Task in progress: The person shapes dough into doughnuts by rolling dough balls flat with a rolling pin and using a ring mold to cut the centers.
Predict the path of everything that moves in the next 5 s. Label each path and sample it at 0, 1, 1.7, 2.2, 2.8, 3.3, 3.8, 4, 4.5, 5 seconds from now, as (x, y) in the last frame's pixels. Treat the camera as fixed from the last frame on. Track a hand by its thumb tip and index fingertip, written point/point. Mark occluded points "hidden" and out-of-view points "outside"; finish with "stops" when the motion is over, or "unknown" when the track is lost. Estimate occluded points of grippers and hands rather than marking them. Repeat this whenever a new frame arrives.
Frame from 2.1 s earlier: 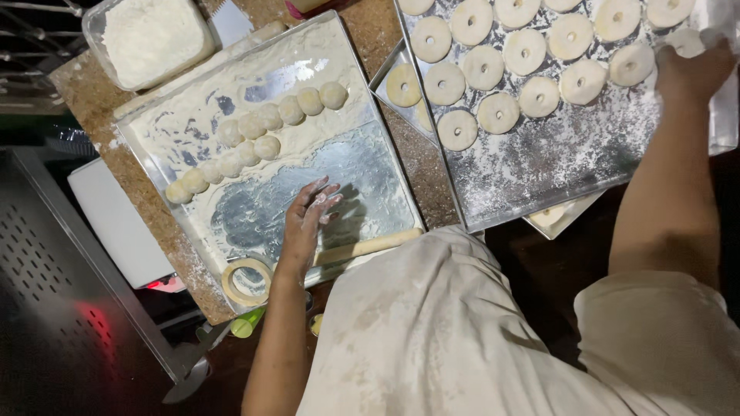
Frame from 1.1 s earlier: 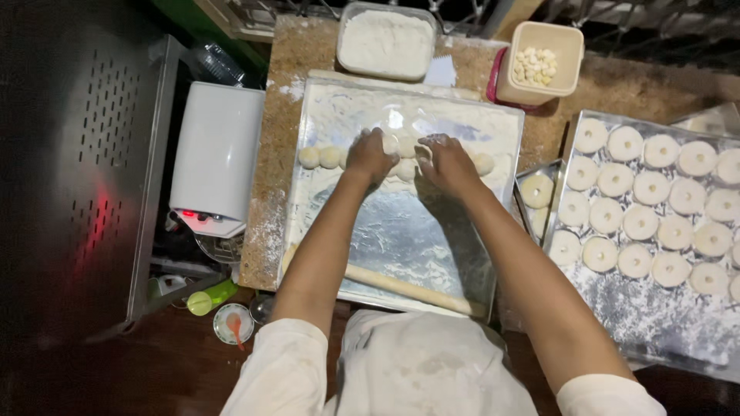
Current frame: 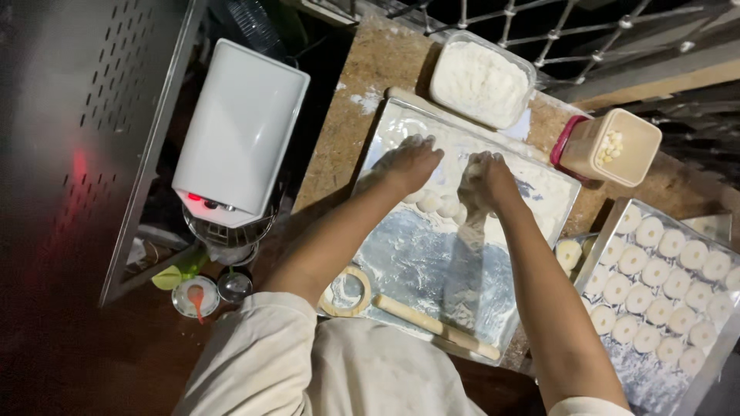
dough ball: (419, 153) (398, 255) (410, 259) (410, 259) (410, 259) (410, 259) (404, 257) (411, 261) (418, 262) (420, 265)
dough ball: (476, 171) (444, 266) (451, 265) (451, 265) (451, 265) (445, 264) (443, 263) (441, 271) stops
dough ball: hidden hidden (486, 205) (478, 183) (493, 191) (499, 286) (503, 296) stops
left hand: (434, 168)/(443, 161) (413, 274)/(419, 251) (490, 224)/(493, 203) (496, 205)/(495, 185) (489, 198)/(492, 193) (460, 307)/(477, 289) (410, 287)/(429, 264) (412, 288)/(430, 267) (420, 289)/(435, 259) (423, 289)/(441, 265)
right hand: (469, 194)/(480, 165) (431, 280)/(446, 260) (497, 276)/(519, 270) (502, 275)/(521, 272) (487, 276)/(505, 261) (479, 300)/(491, 280) (448, 293)/(452, 280) (451, 297)/(451, 284) (443, 297)/(450, 274) (443, 297)/(449, 274)

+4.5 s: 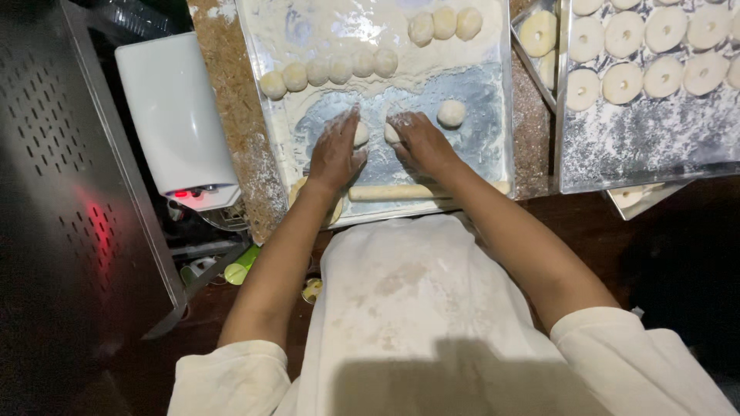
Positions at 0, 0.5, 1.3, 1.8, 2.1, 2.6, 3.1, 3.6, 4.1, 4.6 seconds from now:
left hand: (365, 156)/(358, 117) (366, 154)/(370, 120) (380, 157)/(380, 119) (400, 142)/(412, 114) (404, 139)/(416, 115) (408, 143)/(420, 114) (406, 143)/(418, 113) (358, 163)/(354, 122) (359, 154)/(363, 119) (362, 155)/(366, 122)
right hand: (395, 152)/(389, 126) (396, 153)/(390, 126) (434, 141)/(434, 100) (448, 139)/(437, 114) (452, 139)/(440, 113) (453, 141)/(440, 114) (452, 142)/(445, 117) (458, 141)/(447, 110) (456, 143)/(446, 115) (456, 141)/(448, 117)

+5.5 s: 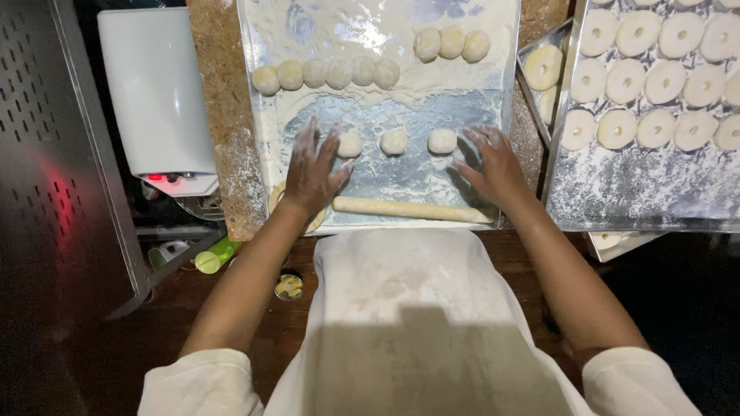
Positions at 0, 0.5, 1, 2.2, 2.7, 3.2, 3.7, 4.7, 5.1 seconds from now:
wooden rolling pin: (413, 210) (408, 210) (398, 147) (406, 145) (407, 142) (409, 150) (423, 182) (352, 279) (352, 279)
left hand: (354, 174)/(346, 134) (361, 220)/(362, 202) (346, 146)/(332, 148) (385, 169)/(355, 121) (392, 171)/(361, 127) (401, 175)/(366, 127) (413, 208)/(396, 165) (477, 253)/(477, 233) (481, 288)/(476, 272)
right hand: (461, 177)/(466, 140) (456, 232)/(463, 211) (449, 135)/(461, 142) (433, 149)/(466, 115) (431, 176)/(463, 134) (427, 174)/(462, 137) (514, 171)/(511, 172) (485, 234)/(481, 227) (499, 264)/(500, 258)

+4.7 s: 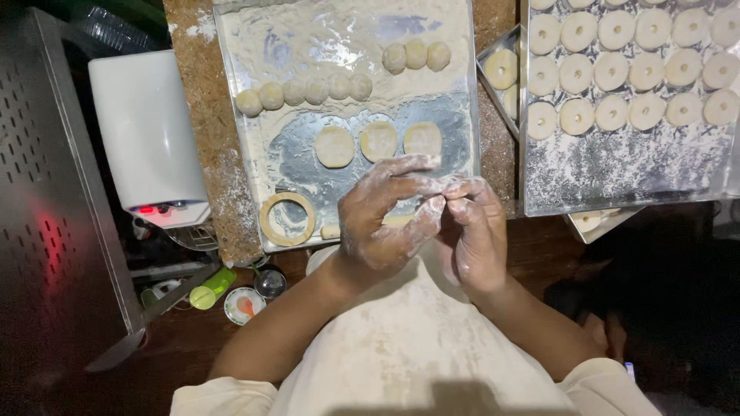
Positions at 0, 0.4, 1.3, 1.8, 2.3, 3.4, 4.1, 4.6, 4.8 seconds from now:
left hand: (443, 210)/(441, 192) (450, 241)/(445, 227) (446, 263)/(444, 247) (448, 264)/(444, 248) (452, 267)/(451, 246) (445, 259)/(444, 243) (439, 252)/(450, 233) (343, 198)/(341, 177) (344, 211)/(345, 192)
right hand: (458, 209)/(454, 204) (470, 227)/(472, 224) (461, 258)/(466, 247) (463, 261)/(464, 246) (464, 261)/(466, 245) (469, 248)/(472, 244) (458, 248)/(466, 242) (435, 195)/(436, 176) (430, 198)/(428, 180)

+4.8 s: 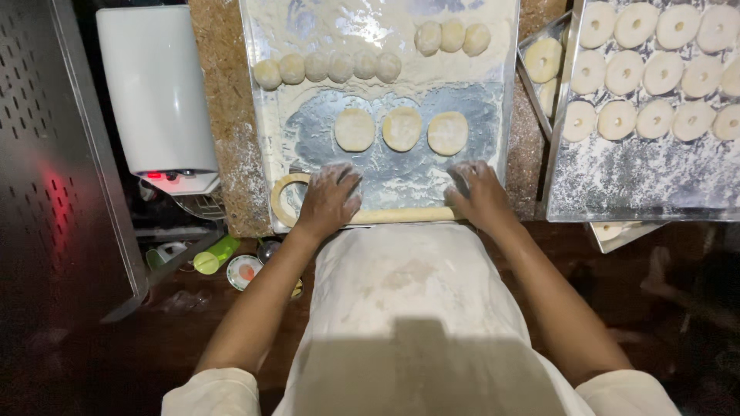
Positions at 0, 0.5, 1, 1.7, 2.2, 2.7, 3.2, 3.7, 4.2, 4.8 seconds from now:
wooden rolling pin: (402, 215) (402, 215) (402, 215) (402, 215) (402, 215) (402, 215) (401, 213) (398, 167) (385, 134) (397, 134)
left hand: (360, 199)/(362, 179) (347, 151)/(342, 131) (340, 143)/(335, 137) (341, 143)/(337, 137) (402, 161)/(413, 133) (359, 163)/(364, 132) (364, 201)/(362, 172) (354, 191)/(358, 172) (348, 163)/(348, 139) (377, 186)/(354, 133)
right hand: (452, 194)/(451, 174) (454, 149)/(457, 135) (448, 133)/(455, 107) (406, 143)/(411, 122) (427, 171)/(431, 138) (430, 179)/(432, 143) (442, 218)/(443, 195) (457, 188)/(457, 165) (434, 155)/(435, 133) (423, 186)/(452, 138)

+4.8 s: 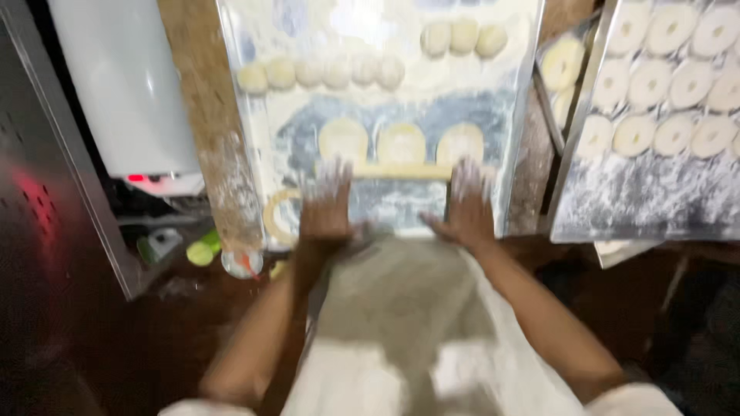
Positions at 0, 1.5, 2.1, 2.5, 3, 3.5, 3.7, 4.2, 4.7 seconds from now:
wooden rolling pin: (400, 171) (404, 282) stops
wooden ring mold: (290, 216) (350, 145) (338, 129) (322, 169) (329, 145) (341, 183) (338, 175) (322, 121) (311, 98)
dough ball: (343, 140) (354, 146) (343, 130) (323, 168) (329, 145) (344, 183) (343, 175) (319, 122) (307, 92)
left hand: (375, 205)/(350, 149) (372, 178)/(337, 138) (367, 165)/(318, 133) (357, 175)/(300, 146) (363, 168)/(308, 137) (360, 181)/(315, 155) (361, 179)/(314, 151) (365, 159)/(305, 138) (351, 147)/(288, 127)
right hand: (424, 203)/(457, 152) (462, 226)/(463, 209) (465, 220)/(470, 204) (456, 227)/(474, 210) (468, 221)/(474, 205) (459, 237)/(477, 222) (462, 235)/(477, 227) (466, 224)/(476, 205) (459, 227)/(476, 203)

